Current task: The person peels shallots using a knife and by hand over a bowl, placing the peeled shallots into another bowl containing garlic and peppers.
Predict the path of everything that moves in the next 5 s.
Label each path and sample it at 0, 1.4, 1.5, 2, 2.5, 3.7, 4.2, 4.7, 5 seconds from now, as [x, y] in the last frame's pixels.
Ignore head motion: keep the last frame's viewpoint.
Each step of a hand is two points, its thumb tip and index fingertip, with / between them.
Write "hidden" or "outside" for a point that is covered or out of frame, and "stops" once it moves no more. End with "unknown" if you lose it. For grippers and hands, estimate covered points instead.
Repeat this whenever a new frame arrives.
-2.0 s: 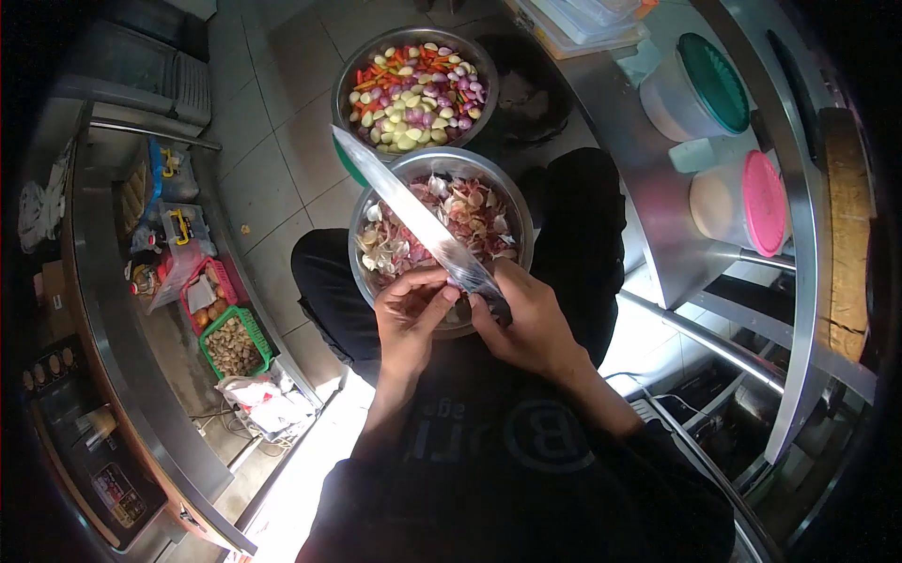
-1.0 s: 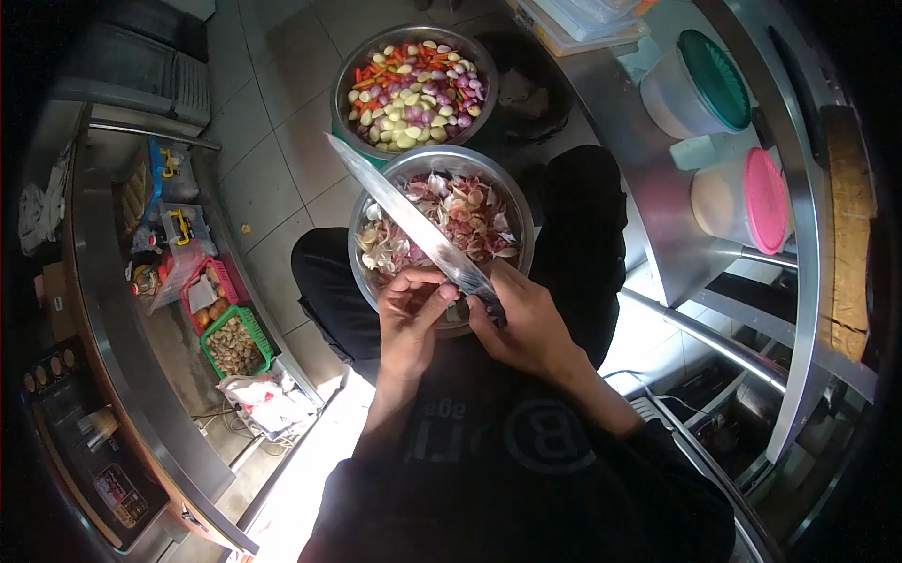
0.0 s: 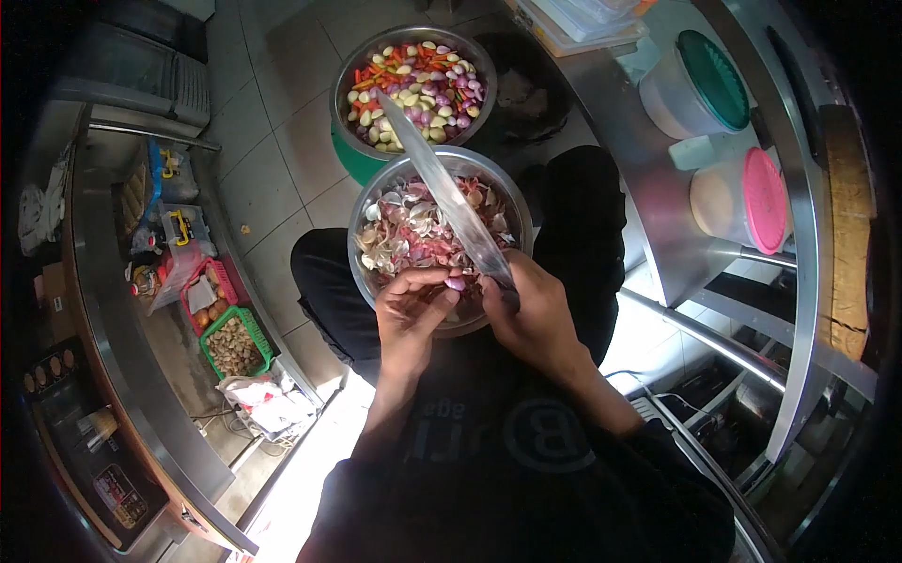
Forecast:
large kitchen knife: [450, 197] [478, 182] [479, 186] [425, 210] [459, 190] [412, 220] [432, 211] [433, 198] [437, 191]
left hand: [454, 296]/[444, 275] [433, 282]/[432, 264] [434, 281]/[432, 259] [443, 288]/[441, 263] [446, 280]/[449, 261] [449, 284]/[444, 277] [459, 288]/[454, 271] [429, 280]/[439, 262] [440, 287]/[447, 265]
right hand: [487, 284]/[500, 269] [485, 266]/[498, 262] [488, 267]/[499, 261] [463, 290]/[465, 266] [469, 282]/[478, 264] [469, 300]/[466, 265] [469, 295]/[480, 273] [463, 292]/[470, 268] [457, 291]/[469, 270]

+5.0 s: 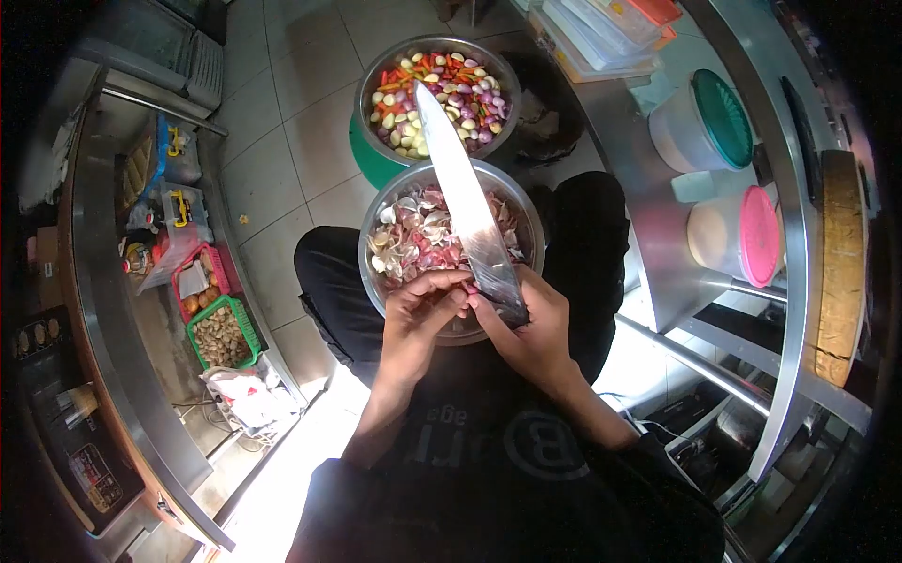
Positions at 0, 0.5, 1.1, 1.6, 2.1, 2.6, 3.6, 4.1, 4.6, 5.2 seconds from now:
large kitchen knife: [467, 201] [452, 213] [447, 215] [454, 213] [446, 215] [468, 200] [462, 209] [467, 207] [492, 197] [497, 193]
left hand: [459, 294]/[466, 274] [463, 299]/[461, 278] [467, 303]/[467, 282] [461, 299]/[461, 278] [468, 297]/[467, 280] [471, 300]/[471, 279] [465, 304]/[466, 284] [471, 307]/[472, 286] stops
right hand: [476, 300]/[490, 280] [489, 305]/[492, 285] [485, 306]/[495, 283] [489, 306]/[497, 279] [483, 309]/[500, 287] [491, 301]/[500, 275] [491, 308]/[495, 275] [491, 304]/[498, 278] [496, 298]/[499, 275] [489, 297]/[495, 279]

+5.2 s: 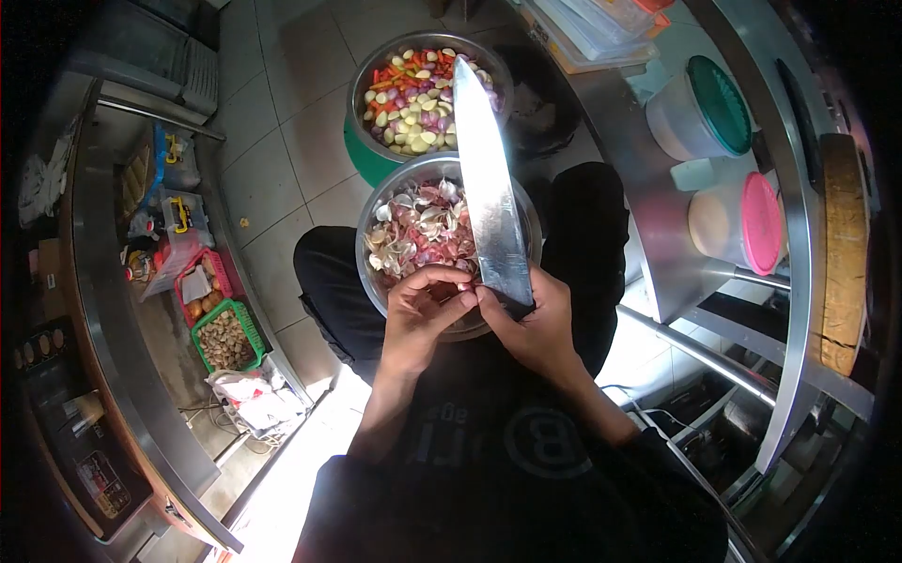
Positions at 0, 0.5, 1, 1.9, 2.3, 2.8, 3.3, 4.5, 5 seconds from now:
large kitchen knife: [489, 186] [489, 193] [448, 206] [442, 208] [455, 200] [459, 201] [428, 220] [450, 205] [486, 192]
left hand: [470, 301]/[464, 272] [455, 293]/[458, 269] [464, 290]/[458, 270] [467, 297]/[458, 276] [470, 298]/[465, 270] [458, 292]/[461, 270] [465, 297]/[460, 275] [462, 294]/[444, 258] [461, 294]/[439, 256]
right hand: [484, 291]/[490, 273] [489, 285]/[504, 261] [483, 299]/[496, 273] [489, 297]/[500, 279] [492, 291]/[505, 281] [493, 292]/[504, 268] [484, 301]/[494, 282] [485, 297]/[503, 286] [491, 291]/[502, 269]

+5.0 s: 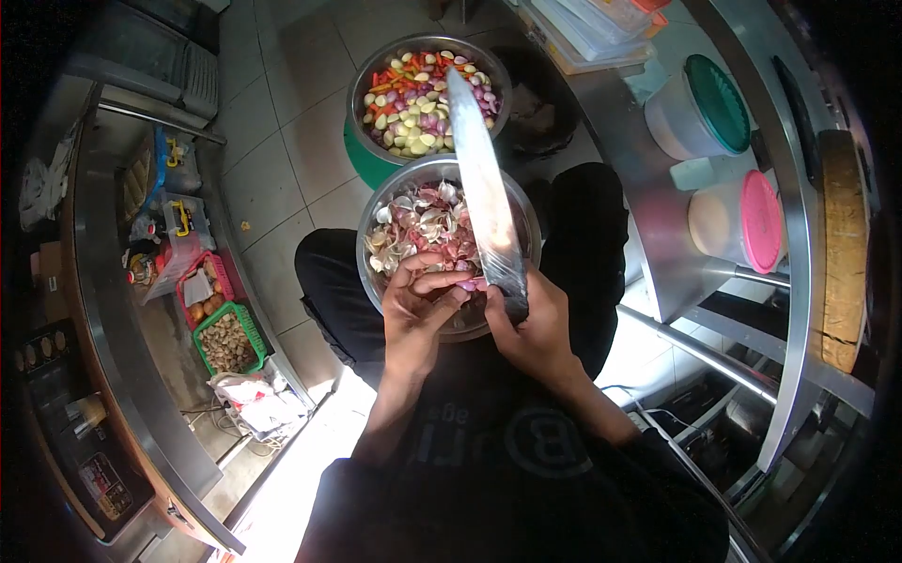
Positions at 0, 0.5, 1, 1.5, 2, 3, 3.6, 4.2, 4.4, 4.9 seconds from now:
large kitchen knife: [485, 193] [447, 209] [432, 215] [440, 212] [443, 211] [471, 197] [427, 223] [489, 197] [497, 200] [509, 196]
small reddish shallot: [472, 284] [457, 281] [463, 287] [468, 290] [471, 290] [475, 292] [460, 291] [441, 260] [431, 154] hidden
left hand: [461, 294]/[438, 257] [448, 290]/[430, 254] [456, 294]/[438, 261] [460, 293]/[442, 265] [463, 296]/[442, 264] [473, 305]/[472, 285] [456, 294]/[453, 274] [437, 265]/[435, 253] [424, 161]/[422, 148] [465, 298]/[468, 279]
right hand: [491, 292]/[501, 270] [481, 298]/[493, 272] [481, 299]/[488, 281] [485, 298]/[496, 284] [486, 297]/[498, 283] [489, 289]/[491, 270] [481, 305]/[489, 280] [501, 282]/[506, 272] [501, 285]/[504, 272] [505, 279]/[510, 270]

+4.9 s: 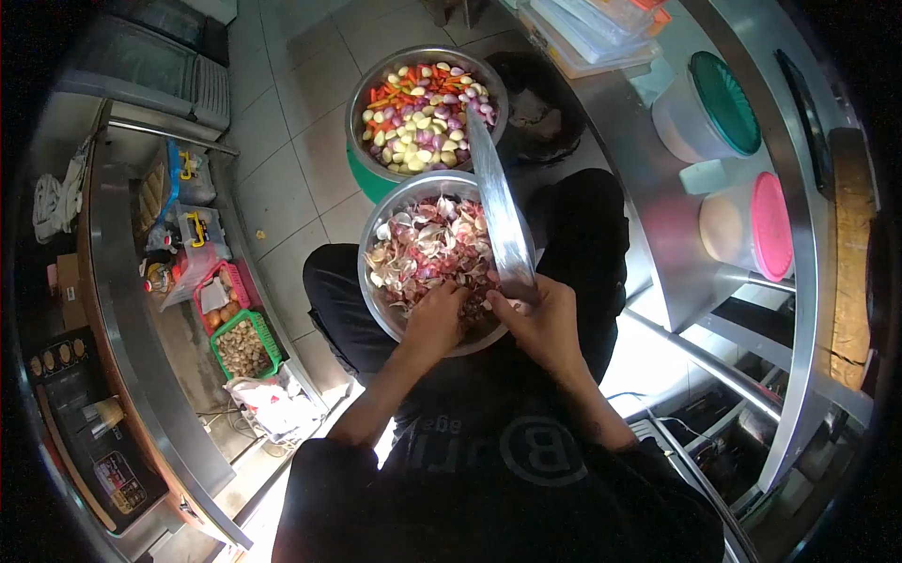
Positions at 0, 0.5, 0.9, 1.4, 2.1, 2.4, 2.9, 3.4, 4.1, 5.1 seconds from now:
large kitchen knife: [500, 214] [498, 219] [501, 219] [475, 223] [467, 232] [455, 236] [462, 236] [445, 231] [455, 204] [454, 212]
left hand: [463, 312]/[466, 294] [472, 323]/[485, 297] [461, 300]/[461, 281] [460, 288]/[463, 285] [445, 289]/[447, 276] [449, 288]/[454, 291] [460, 293]/[461, 279] [444, 280]/[441, 273] [462, 280]/[462, 281] [449, 297]/[449, 283]
right hand: [496, 298]/[502, 288] [496, 298]/[502, 288] [500, 296]/[504, 285] [479, 306]/[489, 292] [482, 306]/[492, 286] [477, 309]/[491, 294] [479, 307]/[489, 278] [466, 299]/[472, 283] [486, 285]/[491, 266] [467, 304]/[479, 282]

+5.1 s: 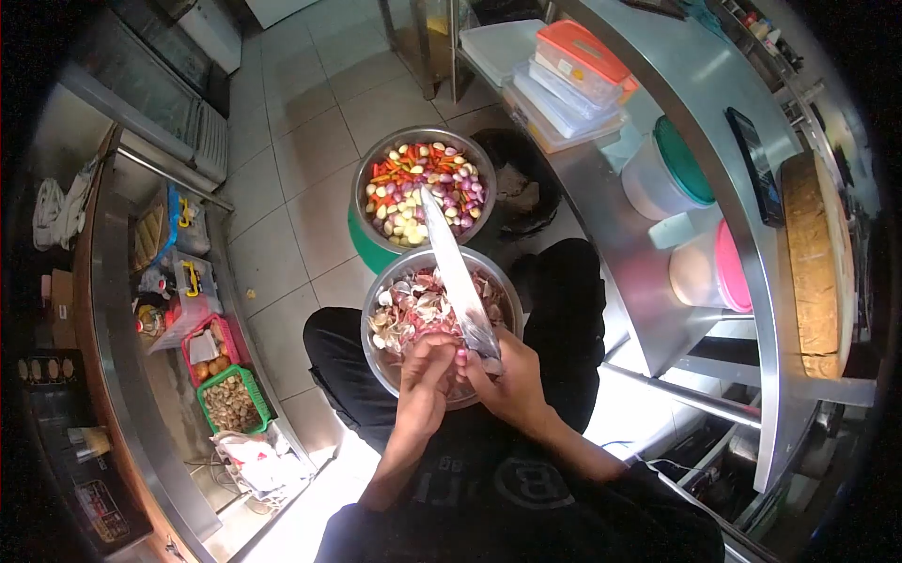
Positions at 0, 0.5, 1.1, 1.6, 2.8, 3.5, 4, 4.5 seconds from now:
large kitchen knife: [457, 280] [454, 285] [438, 299] [443, 295] [416, 319] [411, 318] [446, 291] [425, 307]
left hand: [453, 352]/[453, 341] [444, 361]/[439, 347] [457, 364]/[450, 355] [462, 364]/[459, 358] [453, 372]/[449, 359] stops
right hand: [469, 358]/[478, 339] [472, 353]/[477, 340] [469, 366]/[474, 346] [468, 364]/[478, 342] [470, 378]/[475, 357] stops

